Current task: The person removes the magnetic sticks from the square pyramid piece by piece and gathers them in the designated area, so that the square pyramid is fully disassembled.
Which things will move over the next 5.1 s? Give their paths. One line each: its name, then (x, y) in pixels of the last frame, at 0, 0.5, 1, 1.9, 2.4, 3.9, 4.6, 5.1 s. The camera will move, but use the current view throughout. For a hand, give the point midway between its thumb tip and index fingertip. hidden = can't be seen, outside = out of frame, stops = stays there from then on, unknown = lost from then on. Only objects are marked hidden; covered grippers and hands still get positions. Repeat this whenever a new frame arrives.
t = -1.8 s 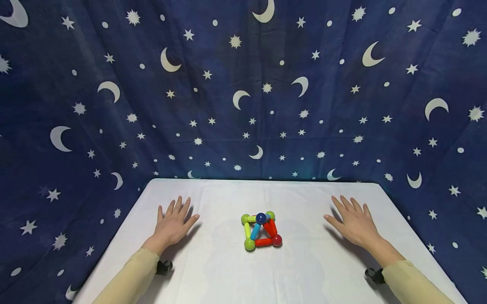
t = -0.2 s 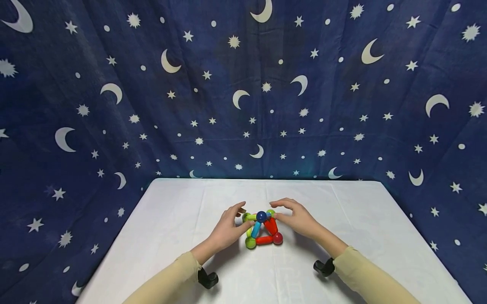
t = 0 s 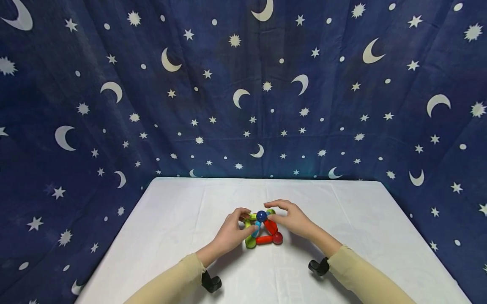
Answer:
light blue magnetic stick: (256, 229) (257, 227) (251, 218) (251, 218) (240, 215) (252, 199) stops
left hand: (255, 220) (259, 227) (257, 218) (257, 217) (242, 212) (251, 217) stops
right hand: (267, 212) (263, 215) (263, 214) (260, 215) (260, 215) (256, 213) stops

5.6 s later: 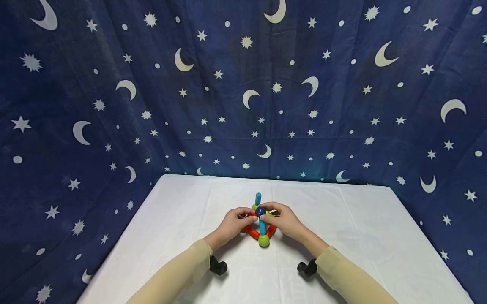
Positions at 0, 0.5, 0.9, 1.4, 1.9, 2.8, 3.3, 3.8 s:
light blue magnetic stick: (258, 199) (258, 199) (258, 199) (258, 200) (257, 200) (275, 202) stops
left hand: (258, 217) (258, 217) (257, 216) (247, 213) (241, 220) (249, 214) (262, 221) (263, 221)

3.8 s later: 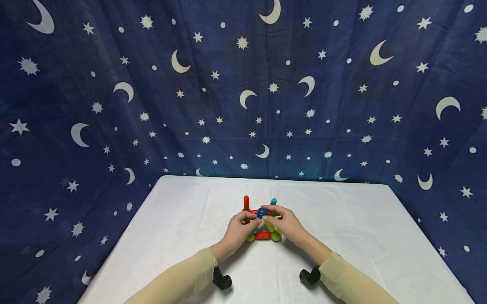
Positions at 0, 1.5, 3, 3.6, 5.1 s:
magnetic stick-and-ball pyramid: (262, 224) (261, 224) (255, 217) stops
dark blue magnetic ball: (262, 213) (264, 212) (282, 214) (287, 218) (288, 219)
left hand: (261, 221) (253, 235) (258, 223) (283, 222) (285, 223)
right hand: (263, 214) (265, 213) (284, 216) (289, 221) (289, 222)

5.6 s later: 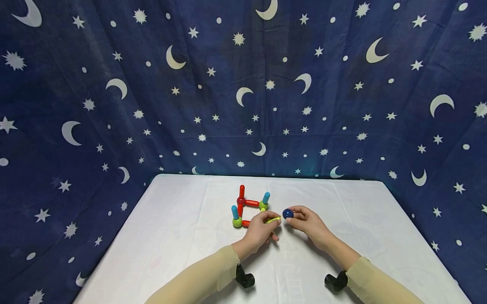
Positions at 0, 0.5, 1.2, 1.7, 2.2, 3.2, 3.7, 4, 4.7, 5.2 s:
dark blue magnetic ball: (288, 214) (297, 206) (302, 198) stops
left hand: (283, 221) (280, 224) (273, 225) stops
right hand: (289, 217) (298, 208) (304, 199) (303, 197) (302, 197) (305, 191) (286, 214) (283, 215) stops

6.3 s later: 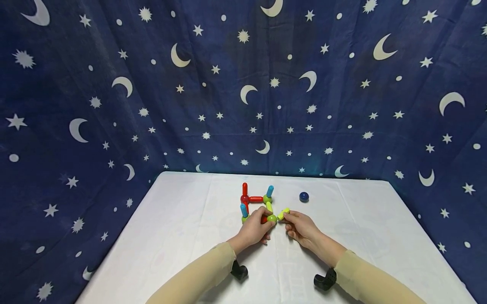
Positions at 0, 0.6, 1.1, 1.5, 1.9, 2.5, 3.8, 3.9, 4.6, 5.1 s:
lime green magnetic stick: (284, 215) (306, 215) (305, 215) (304, 216) (304, 216) hidden (304, 216) stops
light blue magnetic stick: (270, 192) (270, 191) (270, 191) (270, 191) (270, 191) (274, 199) (268, 212) stops
left hand: (276, 221) (276, 221) (276, 222) (276, 222) (276, 221) (270, 228) (251, 219) (256, 217) (263, 218) (262, 220)
right hand: (285, 216) (309, 214) (307, 214) (306, 214) (306, 213) (291, 205) (269, 212) (269, 212) (273, 210) (273, 210)

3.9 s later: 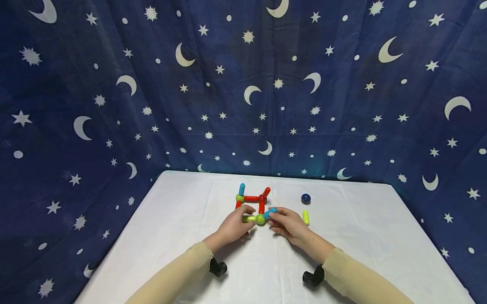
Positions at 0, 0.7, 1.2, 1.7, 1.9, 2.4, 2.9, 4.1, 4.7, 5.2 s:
light blue magnetic stick: (270, 213) (271, 211) (271, 211) (271, 211) (271, 211) (271, 212) (271, 211) (271, 212) (307, 200) (317, 217)
right hand: (271, 213) (275, 212) (275, 211) (275, 211) (275, 211) (275, 212) (274, 212) (274, 212) (310, 198) (320, 215)

